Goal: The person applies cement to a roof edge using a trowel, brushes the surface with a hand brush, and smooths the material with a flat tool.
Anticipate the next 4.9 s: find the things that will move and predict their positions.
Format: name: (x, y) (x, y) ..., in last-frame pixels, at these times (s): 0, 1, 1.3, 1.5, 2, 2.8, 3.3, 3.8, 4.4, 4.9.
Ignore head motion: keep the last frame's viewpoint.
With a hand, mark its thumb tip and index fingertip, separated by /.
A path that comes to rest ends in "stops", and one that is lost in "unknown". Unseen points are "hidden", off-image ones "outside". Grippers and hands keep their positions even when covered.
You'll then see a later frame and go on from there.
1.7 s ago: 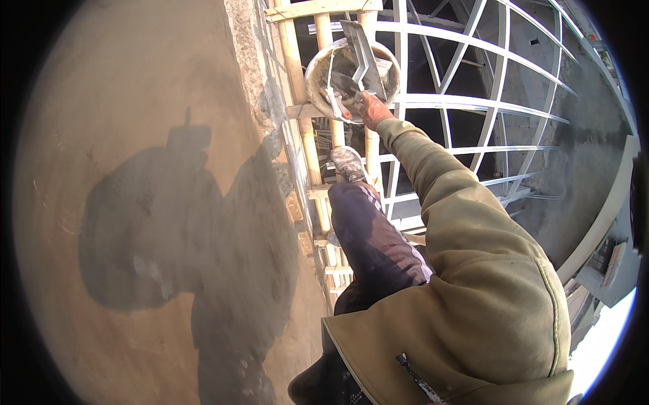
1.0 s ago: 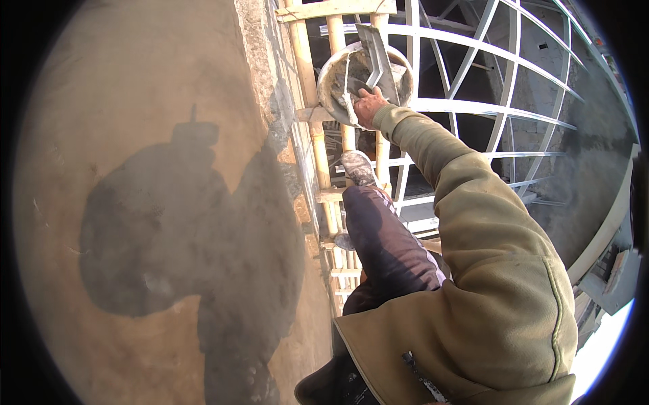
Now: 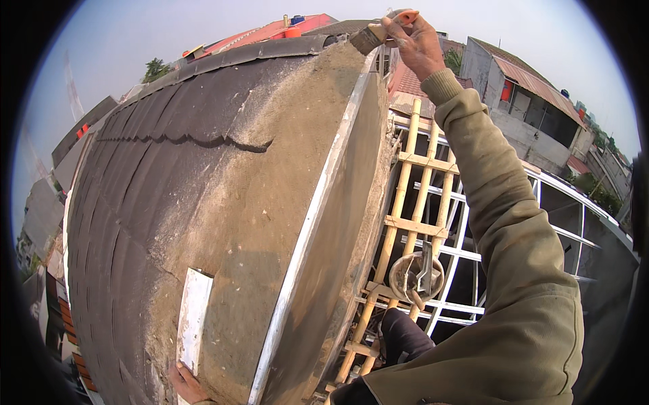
paintbrush with orange-tipped handle: (381, 31) (260, 94) (238, 147) (227, 164) (228, 136) (288, 196) (349, 32) (299, 85) (212, 224) (194, 285)
right hand: (384, 23)/(386, 20) (246, 95)/(255, 89) (218, 157)/(227, 152) (215, 188)/(228, 174) (218, 160)/(231, 152) (269, 190)/(280, 178) (328, 29)/(337, 32) (282, 99)/(294, 95) (195, 258)/(209, 241) (171, 318)/(171, 305)

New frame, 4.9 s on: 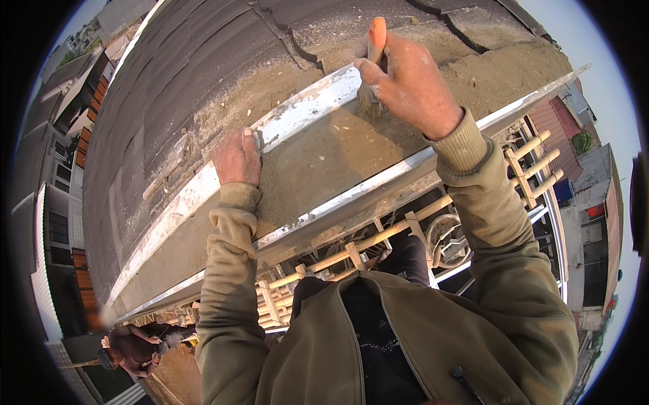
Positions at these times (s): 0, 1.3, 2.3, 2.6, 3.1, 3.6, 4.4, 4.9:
paintbrush with orange-tipped handle: (373, 69) (266, 186) (230, 157) (243, 150) (276, 92) (302, 123) (455, 101) (316, 122)
left hand: (247, 132)/(246, 133) (212, 147)/(226, 143) (204, 160)/(220, 146) (212, 162)/(222, 147) (209, 165)/(220, 149) (202, 162)/(219, 152) (198, 165)/(214, 154) (199, 160)/(215, 150)
right hand: (352, 65)/(358, 59) (256, 192)/(270, 181) (227, 158)/(239, 144) (230, 146)/(234, 135) (261, 94)/(271, 84) (310, 112)/(317, 108) (456, 87)/(459, 93) (299, 125)/(314, 113)

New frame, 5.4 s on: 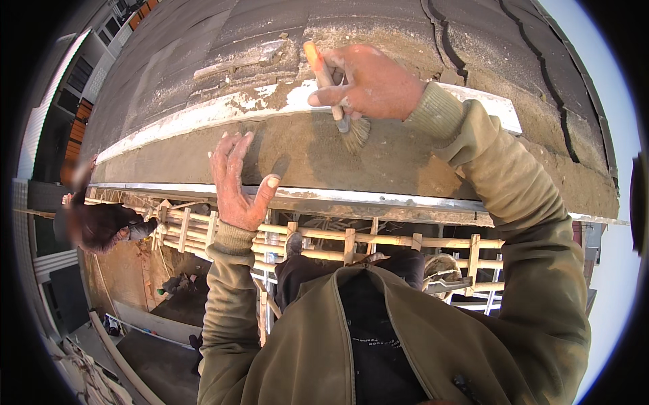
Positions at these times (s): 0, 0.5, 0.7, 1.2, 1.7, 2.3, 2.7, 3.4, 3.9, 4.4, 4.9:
paintbrush with orange-tipped handle: (336, 99) (333, 106) (280, 85) (298, 144) (224, 131) (237, 102) (206, 107) (176, 160) (170, 127) (239, 92) (219, 72)
left hand: (280, 179)/(253, 137) (273, 201)/(248, 178) (273, 200)/(248, 176) (278, 198)/(255, 174) (274, 193)/(204, 182) (274, 197)/(250, 182) (273, 200)/(250, 183) (278, 202)/(253, 181) (276, 202)/(251, 184) stops
right hand: (319, 94)/(339, 86) (307, 111)/(327, 94) (277, 87)/(291, 76) (275, 145)/(286, 128) (215, 140)/(224, 127) (230, 102)/(238, 94) (202, 110)/(208, 103) (165, 162)/(169, 156) (161, 127)/(167, 122) (223, 103)/(229, 89) (212, 66)/(222, 64)

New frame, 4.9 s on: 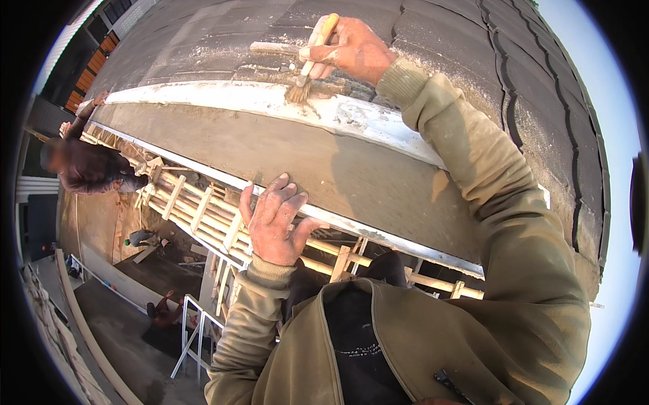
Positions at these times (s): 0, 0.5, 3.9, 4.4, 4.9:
paintbrush with orange-tipped handle: (310, 61) (466, 77) hidden hidden hidden
left hand: (325, 222)/(303, 198) (317, 220)/(297, 199) (383, 136)/(359, 106) (393, 126)/(372, 94) (375, 133)/(365, 95)
right hand: (307, 50)/(315, 52) (470, 69)/(460, 65) unknown

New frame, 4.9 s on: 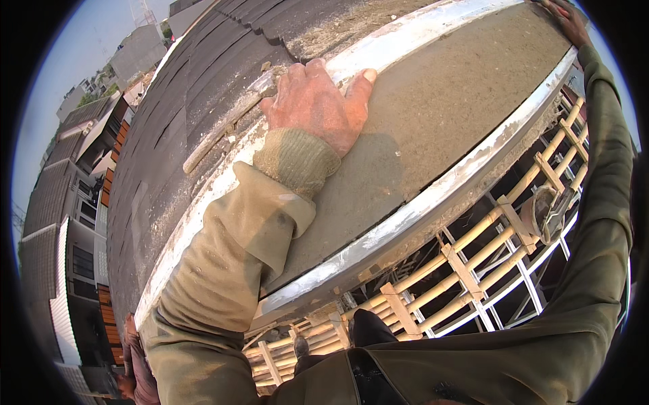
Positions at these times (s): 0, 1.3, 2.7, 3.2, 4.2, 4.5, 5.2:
paintbrush with orange-tipped handle: hidden (540, 52) (171, 248) (158, 252) (147, 294) (150, 311) (145, 323)
left hand: (363, 80)/(315, 75) (300, 116)/(287, 124) (183, 247)/(180, 230) (167, 269)/(163, 252) (179, 353)/(165, 340) (182, 350)/(166, 338) (179, 344)/(154, 347)
right hand: (551, 6)/outside (520, 58)/(519, 42) (165, 246)/(175, 234) (152, 248)/(156, 242) (144, 299)/(148, 291) (149, 317)/(151, 307) (141, 326)/(143, 319)

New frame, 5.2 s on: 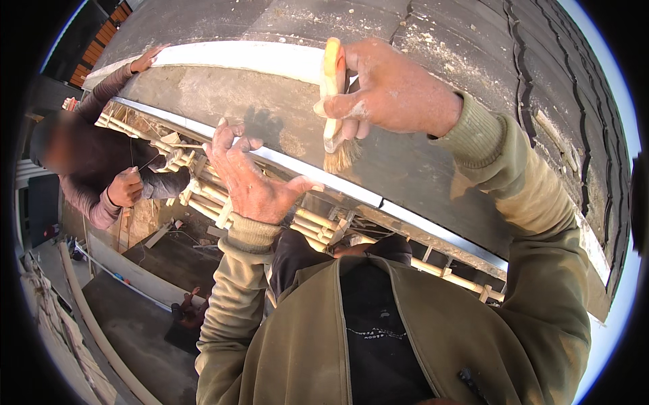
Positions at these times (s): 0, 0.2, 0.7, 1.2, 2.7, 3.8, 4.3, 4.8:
paintbrush with orange-tipped handle: (336, 109) (344, 71) (301, 65) (231, 92) (247, 74) (167, 71) (169, 90) (169, 90)
left hand: (322, 179)/(254, 141) (322, 181)/(273, 141) (317, 177)/(272, 147) (323, 183)/(278, 156) (316, 188)/(301, 152) (315, 186)/(305, 149) stops
right hand: (322, 104)/(331, 96) (342, 70)/(348, 70) (301, 62)/(317, 58) (230, 96)/(238, 90) (244, 70)/(243, 65) (168, 65)/(170, 61) (241, 52)/(225, 54) (409, 157)/(398, 134)

